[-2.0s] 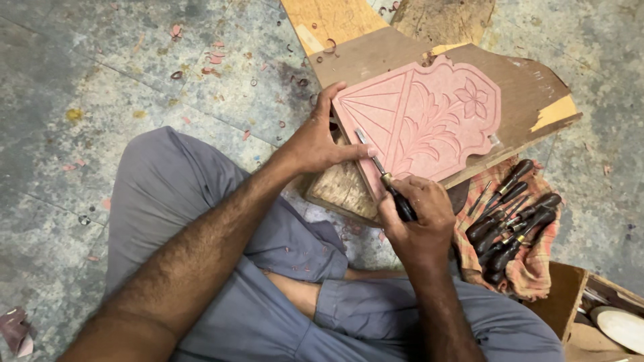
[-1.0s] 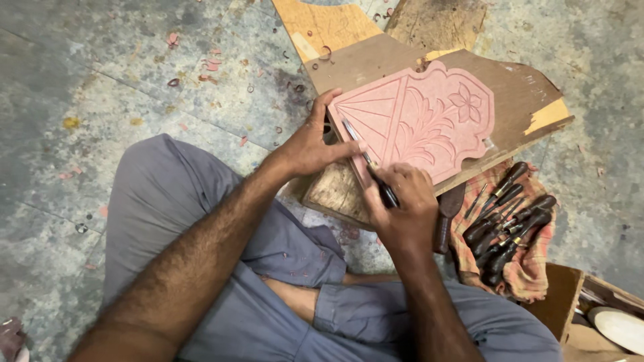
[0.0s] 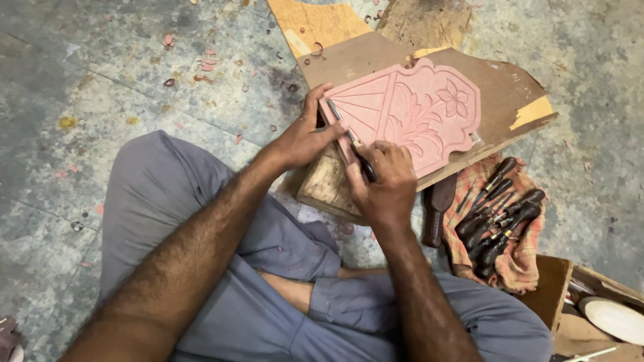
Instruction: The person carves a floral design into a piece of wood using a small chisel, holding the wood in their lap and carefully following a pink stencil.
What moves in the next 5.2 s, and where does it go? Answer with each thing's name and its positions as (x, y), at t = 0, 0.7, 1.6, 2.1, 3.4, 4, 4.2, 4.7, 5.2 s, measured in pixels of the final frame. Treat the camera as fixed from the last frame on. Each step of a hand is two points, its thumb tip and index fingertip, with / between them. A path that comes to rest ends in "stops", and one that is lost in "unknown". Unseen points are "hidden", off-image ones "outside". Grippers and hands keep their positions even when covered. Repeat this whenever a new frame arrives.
black-handled carving chisel: (355, 143) (367, 166) (360, 162) (351, 141) (369, 139) (361, 157) (358, 152) (354, 147) (373, 150)
left hand: (343, 127)/(327, 84) (345, 120)/(322, 82) (349, 137)/(325, 83) (341, 117)/(326, 83) (335, 113)/(321, 90) (350, 132)/(323, 89) (348, 129)/(324, 90) (346, 123)/(324, 89) (334, 104)/(329, 96)
right hand: (355, 162)/(361, 148) (372, 180)/(375, 168) (363, 177)/(368, 163) (350, 160)/(357, 146) (375, 153)/(377, 141) (364, 171)/(371, 160) (361, 167)/(366, 157) (356, 162)/(363, 152) (379, 161)/(383, 151)

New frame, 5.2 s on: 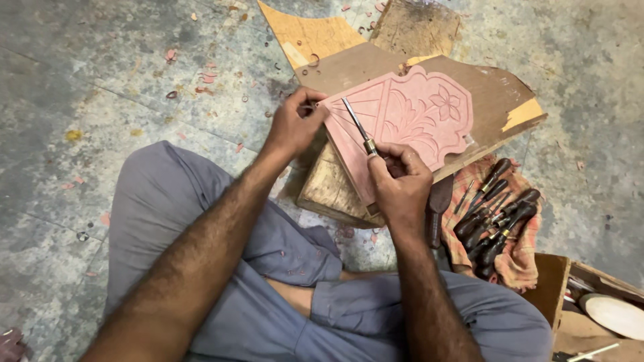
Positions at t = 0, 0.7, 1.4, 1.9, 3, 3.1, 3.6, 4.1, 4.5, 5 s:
black-handled carving chisel: (369, 146) (390, 167) (372, 194) (373, 189) (362, 172) (361, 168) (349, 150) (380, 195) (375, 190) (380, 192)
left hand: (329, 104)/(325, 98) (336, 116)/(323, 100) (357, 163)/(313, 94) (356, 159)/(313, 94) (347, 141)/(315, 94) (345, 139)/(315, 94) (341, 139)/(314, 99) (336, 120)/(323, 105) (358, 165)/(322, 99) (359, 166)/(325, 101)
right hand: (375, 156)/(379, 147) (394, 181)/(399, 169) (377, 209)/(382, 199) (377, 205)/(381, 194) (366, 185)/(370, 173) (364, 181)/(369, 172) (351, 165)/(355, 157) (384, 210)/(389, 198) stops

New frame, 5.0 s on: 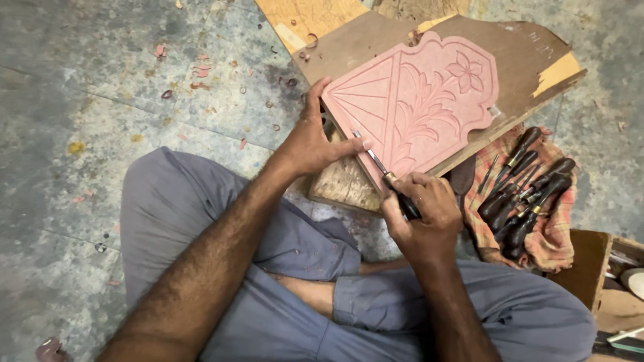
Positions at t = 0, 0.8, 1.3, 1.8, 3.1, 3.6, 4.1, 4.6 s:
black-handled carving chisel: (389, 178) (381, 168) (377, 165) (391, 155) (382, 172) (403, 203) (392, 191) (391, 188)
left hand: (366, 148)/(322, 77) (362, 146)/(327, 80) (358, 142)/(324, 79) (358, 137)/(326, 82) (365, 137)/(324, 80) (351, 120)/(316, 86) (372, 158)/(320, 82) (371, 156)/(323, 84)
right hand: (390, 195)/(398, 181) (381, 186)/(389, 173) (377, 182)/(383, 169) (395, 169)/(402, 156) (385, 187)/(392, 173) (409, 217)/(415, 202) (395, 207)/(401, 193) (397, 203)/(401, 188)

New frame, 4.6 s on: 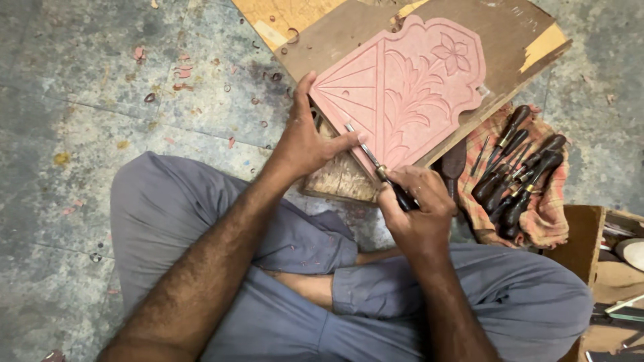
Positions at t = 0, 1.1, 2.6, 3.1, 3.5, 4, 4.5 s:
black-handled carving chisel: (381, 172) (376, 170) (376, 168) (376, 167) (396, 158) (390, 185) (384, 181)
left hand: (361, 141)/(306, 71) (360, 143)/(307, 75) (357, 138)/(305, 75) (353, 137)/(302, 74) (343, 128)/(304, 78) (366, 153)/(302, 76) (361, 150)/(307, 76)
right hand: (389, 187)/(391, 171) (385, 183)/(386, 171) (380, 184)/(385, 170) (381, 183)/(386, 171) (400, 172)/(407, 159) (398, 199)/(403, 186) (392, 195)/(397, 184)

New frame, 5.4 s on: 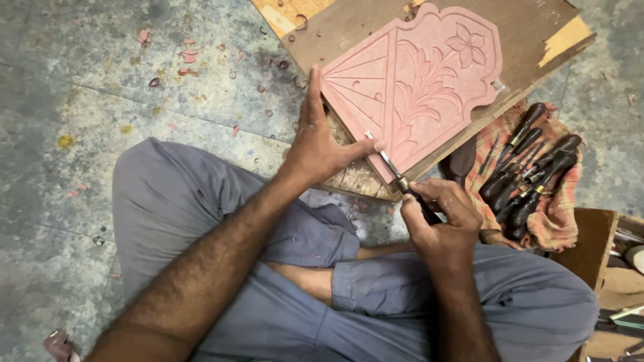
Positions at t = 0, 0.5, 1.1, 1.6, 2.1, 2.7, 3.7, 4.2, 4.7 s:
black-handled carving chisel: (402, 183) (400, 178) (394, 172) (405, 163) (401, 181) (399, 176) (392, 165) (380, 150) (433, 147)
left hand: (378, 146)/(309, 65) (376, 148)/(313, 65) (369, 140)/(316, 67) (351, 107)/(320, 68) (376, 148)/(305, 68) (372, 144)/(307, 65) (364, 133)/(311, 63) (357, 124)/(316, 66) (325, 85)/(306, 68)
right hand: (411, 197)/(417, 185) (409, 192)/(414, 181) (400, 184)/(406, 174) (411, 177)/(419, 164) (406, 196)/(413, 183) (402, 194)/(413, 180) (395, 183)/(404, 172) (381, 166)/(390, 155) (439, 159)/(446, 150)

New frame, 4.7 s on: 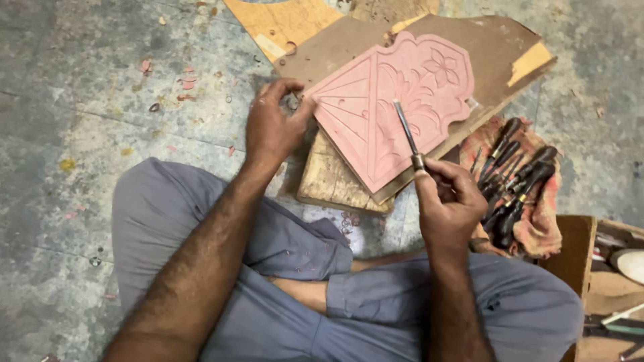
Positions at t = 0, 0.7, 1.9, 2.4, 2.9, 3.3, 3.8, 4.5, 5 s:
black-handled carving chisel: (418, 161) (419, 171) (427, 156) (452, 161) (457, 161) (455, 157) (460, 169) (469, 170) (469, 175)
pink carved floral panel: (391, 107) (393, 98) (393, 98) (393, 98) (393, 98) (393, 98) (393, 98) (417, 129) (421, 141)
brown and yellow plywood board: (408, 62) (408, 62) (408, 62) (408, 62) (408, 62) (408, 62) (410, 59) (397, 100) (384, 132)
left hand: (314, 105)/(296, 89) (324, 116)/(279, 54) (291, 116)/(280, 101) (317, 256)/(314, 239) (346, 240)/(346, 211) (261, 280)/(270, 244) (322, 36)/(315, 19) (279, 89)/(262, 81) (288, 166)/(272, 160)
right hand: (423, 172)/(430, 163) (427, 183)/(435, 172) (433, 167)/(440, 158) (457, 174)/(467, 165) (462, 171)/(470, 164) (460, 167)/(468, 159) (462, 180)/(467, 170) (466, 179)/(473, 171) (465, 185)/(473, 176)

